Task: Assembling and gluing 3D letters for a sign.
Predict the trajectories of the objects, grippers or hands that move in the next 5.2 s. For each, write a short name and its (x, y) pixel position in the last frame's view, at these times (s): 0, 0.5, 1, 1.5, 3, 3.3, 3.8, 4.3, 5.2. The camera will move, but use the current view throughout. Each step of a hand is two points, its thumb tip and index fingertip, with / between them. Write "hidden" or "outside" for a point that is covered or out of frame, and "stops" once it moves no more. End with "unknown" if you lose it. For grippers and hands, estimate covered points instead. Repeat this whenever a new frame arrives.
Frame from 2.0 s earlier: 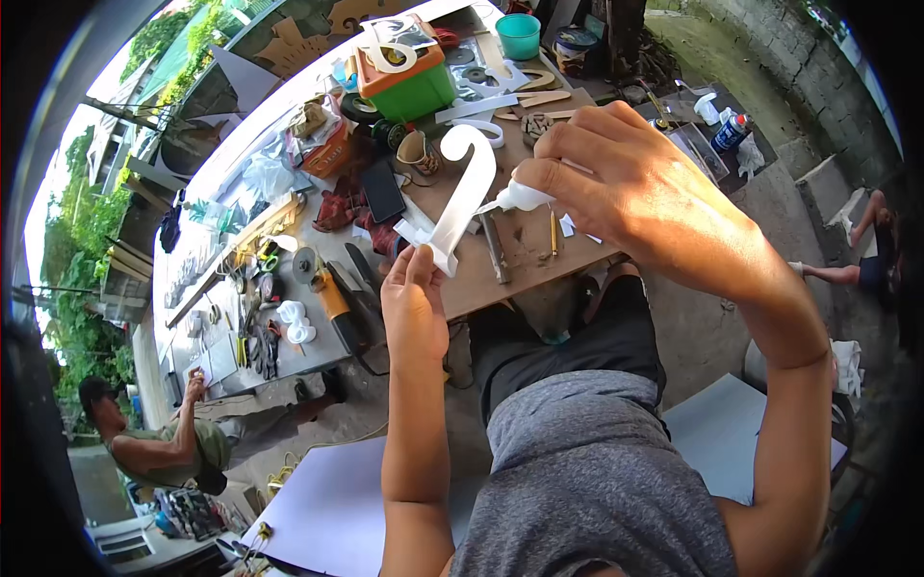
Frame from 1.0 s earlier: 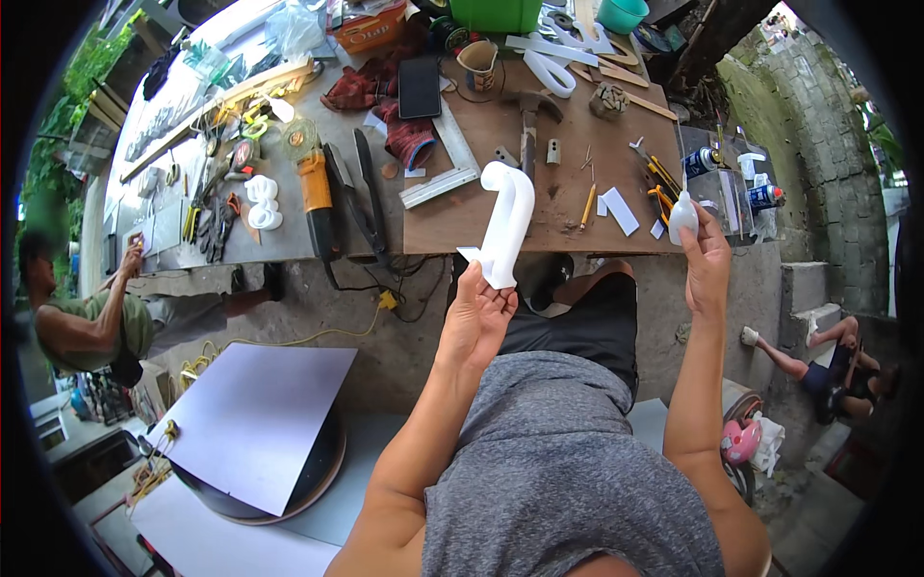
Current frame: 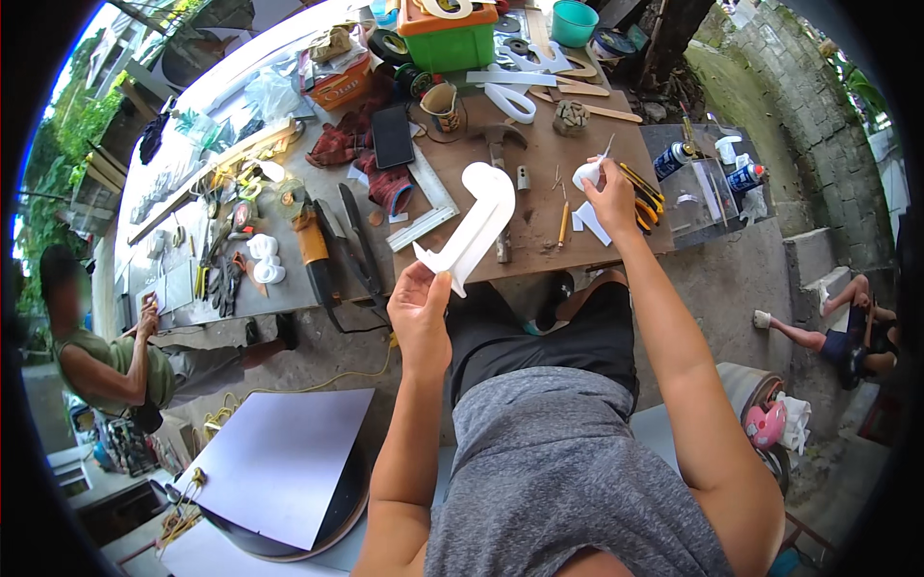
white 3D letter: (474, 228) (489, 234) (496, 284) (514, 281) (558, 235) (555, 235) (556, 241) (528, 263) (425, 268)
left hand: (443, 273)/(436, 261) (450, 277)/(443, 261) (455, 282)/(445, 272) (471, 294)/(462, 276) (535, 283)/(519, 265) (535, 288)/(521, 266) (540, 295)/(523, 262) (476, 261)/(453, 208) (405, 281)/(387, 262)
right hand: (583, 183)/(589, 165) (582, 183)/(596, 162) (536, 288)/(516, 256) (551, 292)/(536, 259) (585, 227)/(566, 189) (583, 230)/(564, 180) (584, 239)/(566, 178) (535, 266)/(522, 212) (714, 188)/(722, 180)

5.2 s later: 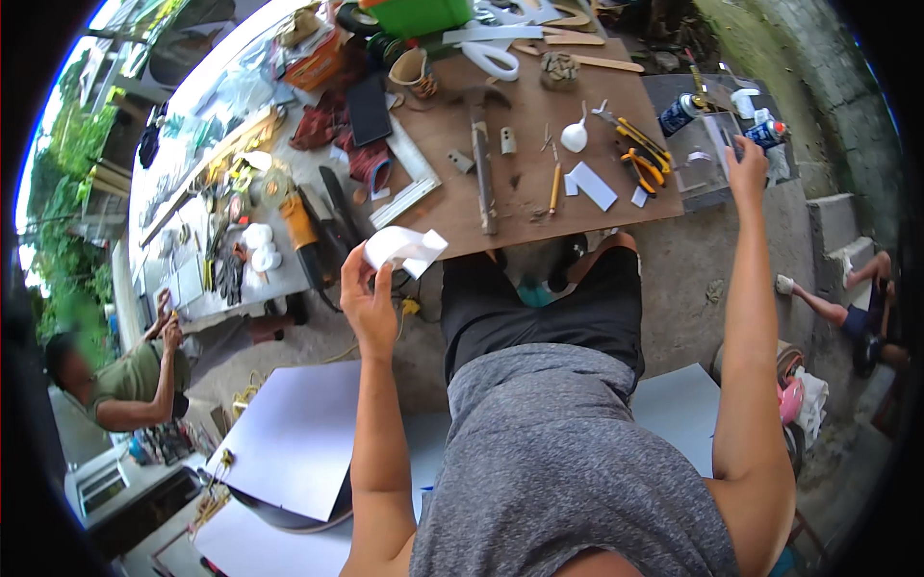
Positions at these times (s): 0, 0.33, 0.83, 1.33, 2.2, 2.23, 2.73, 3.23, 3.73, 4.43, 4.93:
long thin metal blade: (726, 140) (726, 140) (721, 132) (745, 162) (450, 314) (451, 314) (458, 304) (462, 299) (467, 295) stops
left hand: (384, 263)/(366, 246) (393, 259)/(372, 244) (395, 261)/(377, 248) (396, 261)/(378, 251) (409, 239)/(385, 233) (410, 239)/(385, 233) (412, 239)/(385, 235) (412, 242)/(385, 237) (409, 249)/(385, 243) stops
right hand: (727, 145)/(736, 136) (722, 148)/(733, 136) (725, 148)/(730, 141) (751, 170)/(753, 167) (561, 317)/(555, 307) stops

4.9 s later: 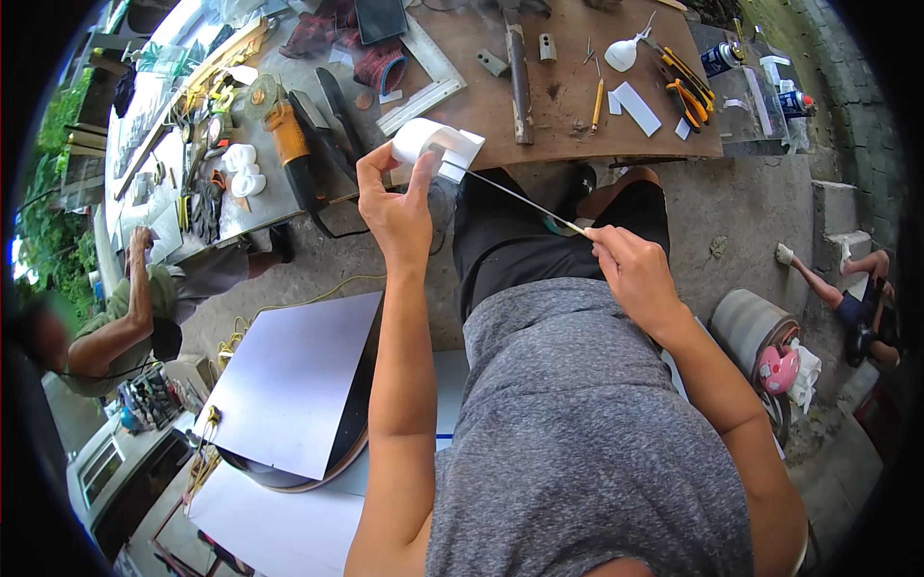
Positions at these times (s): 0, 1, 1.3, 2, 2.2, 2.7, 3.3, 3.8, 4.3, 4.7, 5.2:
white 3D letter: (439, 147) (438, 146) (437, 146) (438, 146) (438, 145) (438, 145) hidden hidden (424, 140) (425, 132) (401, 151)
long thin metal blade: (528, 202) (530, 201) (529, 201) (525, 203) (525, 203) (520, 202) (522, 205) (522, 207) (654, 206) (805, 141) (777, 95)
right hand: (598, 247)/(595, 234) (598, 247)/(595, 233) (599, 246)/(595, 232) (601, 244)/(597, 232) (602, 243)/(598, 231) (602, 243)/(598, 230) (605, 243)/(600, 230) (600, 244)/(596, 232) (690, 236)/(684, 215) (796, 166)/(797, 157) (764, 115)/(765, 113)

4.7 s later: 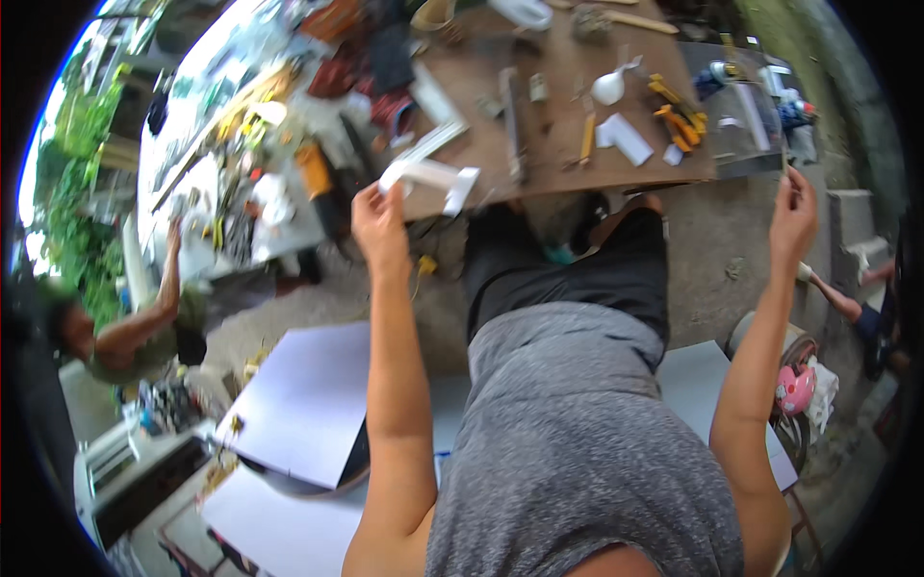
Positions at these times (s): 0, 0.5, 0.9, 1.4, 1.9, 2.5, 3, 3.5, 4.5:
white 3D letter: (429, 176) (411, 192) (407, 194) (407, 198) (410, 194) (407, 189) (496, 190) (516, 247) (523, 247)
long thin metal blade: (784, 151) (756, 109) (741, 96) (740, 93) (745, 99) (760, 107) (757, 120) stops
left hand: (393, 186)/(381, 185) (371, 200)/(366, 196) (368, 205)/(362, 201) (370, 208)/(364, 204) (374, 206)/(367, 203) (366, 214)/(375, 208) (459, 240)/(461, 219) (557, 309)/(495, 220) (580, 305)/(515, 214)
right hand: (782, 178)/(784, 169) (755, 131)/(756, 128) (741, 119)/(742, 115) (742, 121)/(742, 116) (743, 126)/(746, 120) (754, 129)/(758, 123) (537, 226)/(542, 176) (547, 234)/(551, 191) (553, 228)/(543, 203)

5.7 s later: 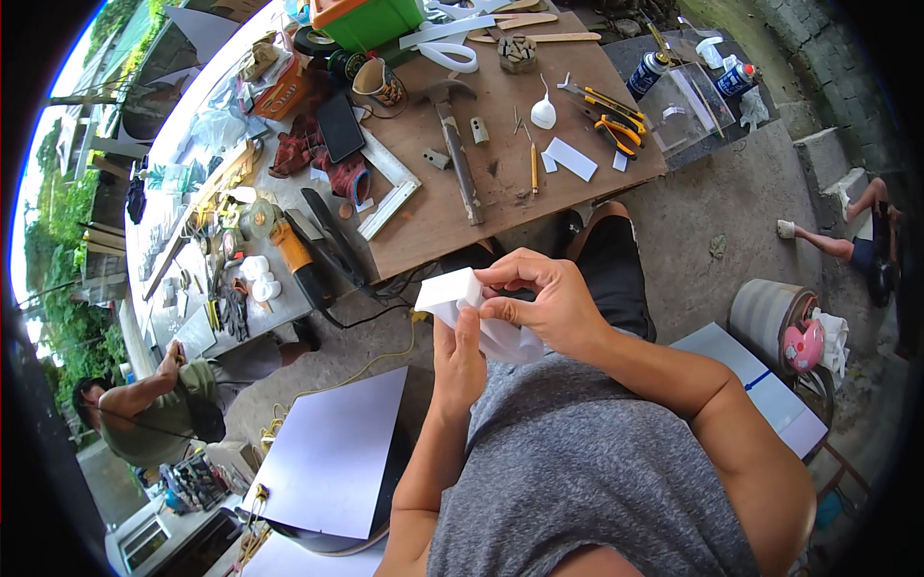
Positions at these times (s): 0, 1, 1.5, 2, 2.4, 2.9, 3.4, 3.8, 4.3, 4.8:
white 3D letter: (474, 313) (481, 310) (501, 306) (503, 305) (505, 307) (507, 309) (502, 309) (494, 313) (501, 326) (496, 331)
left hand: (461, 308)/(474, 280) (498, 307)/(486, 285) (519, 300)/(505, 281) (526, 295)/(503, 294) (530, 298)/(502, 295) (531, 298)/(505, 296) (519, 293)/(507, 291) (510, 298)/(503, 288) (498, 303)/(513, 298) (477, 300)/(505, 299)
right hand: (485, 307)/(478, 276) (499, 299)/(493, 275) (519, 284)/(509, 266) (524, 277)/(514, 264) (525, 284)/(515, 266) (525, 281)/(517, 266) (523, 271)/(513, 265) (526, 264)/(513, 259) (514, 275)/(506, 276) (515, 262)/(507, 265)

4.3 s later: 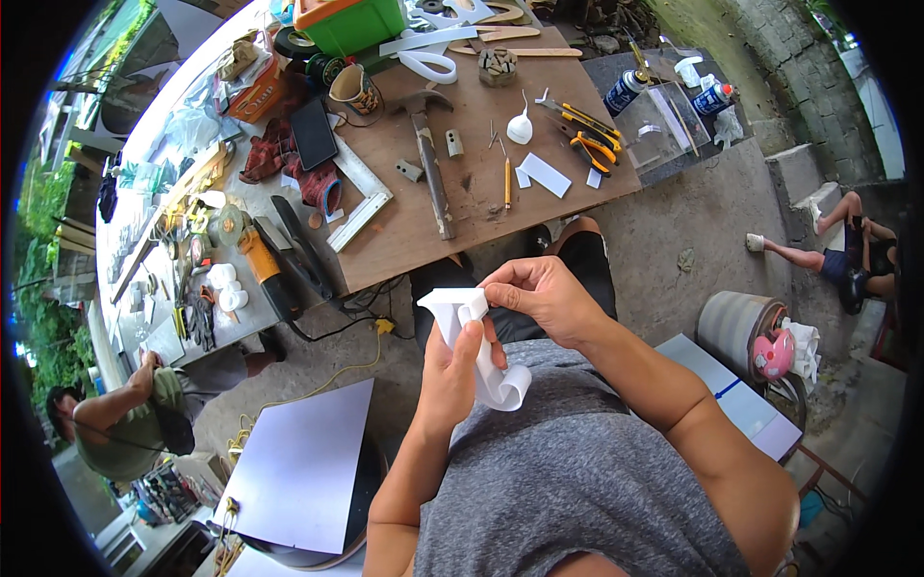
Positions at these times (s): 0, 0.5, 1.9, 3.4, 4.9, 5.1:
white 3D letter: (474, 343) (470, 349) (469, 323) (481, 316) (466, 322) (466, 322)
left hand: (471, 321)/(485, 314) (450, 317)/(478, 315) (482, 309)/(481, 296) (494, 303)/(481, 299) (481, 305)/(473, 299) (483, 305)/(473, 300)
right hand: (488, 292)/(479, 292) (489, 278)/(480, 281) (485, 300)/(481, 290) (499, 283)/(490, 273) (492, 271)/(479, 270) (489, 278)/(480, 276)

